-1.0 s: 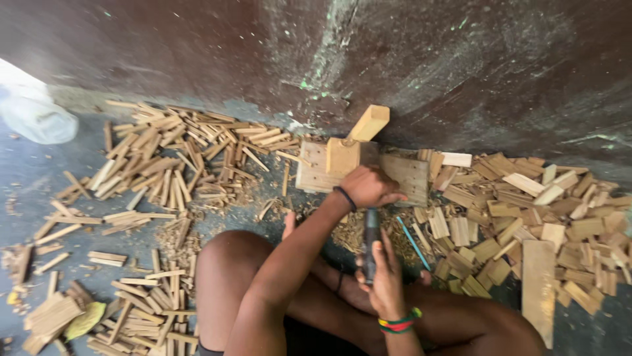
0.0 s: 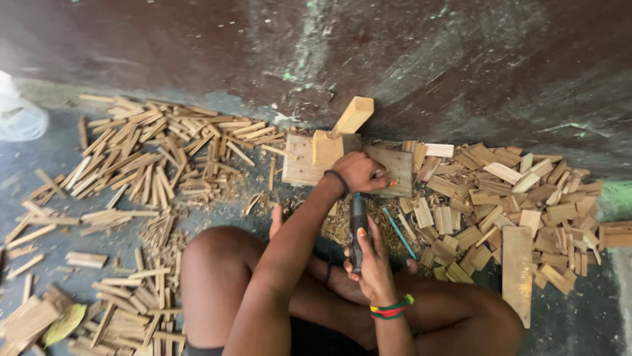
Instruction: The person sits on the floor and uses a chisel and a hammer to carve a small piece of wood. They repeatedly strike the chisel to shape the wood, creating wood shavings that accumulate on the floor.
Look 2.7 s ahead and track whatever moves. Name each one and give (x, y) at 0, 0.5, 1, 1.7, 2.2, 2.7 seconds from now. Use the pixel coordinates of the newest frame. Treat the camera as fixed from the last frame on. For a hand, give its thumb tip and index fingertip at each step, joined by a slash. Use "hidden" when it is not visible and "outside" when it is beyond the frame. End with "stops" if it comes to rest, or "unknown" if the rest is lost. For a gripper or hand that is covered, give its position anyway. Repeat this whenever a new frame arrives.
blue chisel with black handle: (357, 208) (382, 223) (382, 232) (395, 230) (370, 239) (365, 236)
left hand: (388, 182)/(371, 180) (345, 177)/(344, 161) (350, 174)/(345, 156) (366, 166)/(346, 127) (403, 226)/(399, 202) (392, 217)/(377, 214)
right hand: (361, 231)/(363, 216) (383, 255)/(384, 242) (382, 260)/(385, 251) (395, 265)/(396, 250) (379, 271)/(377, 254) (371, 266)/(369, 255)

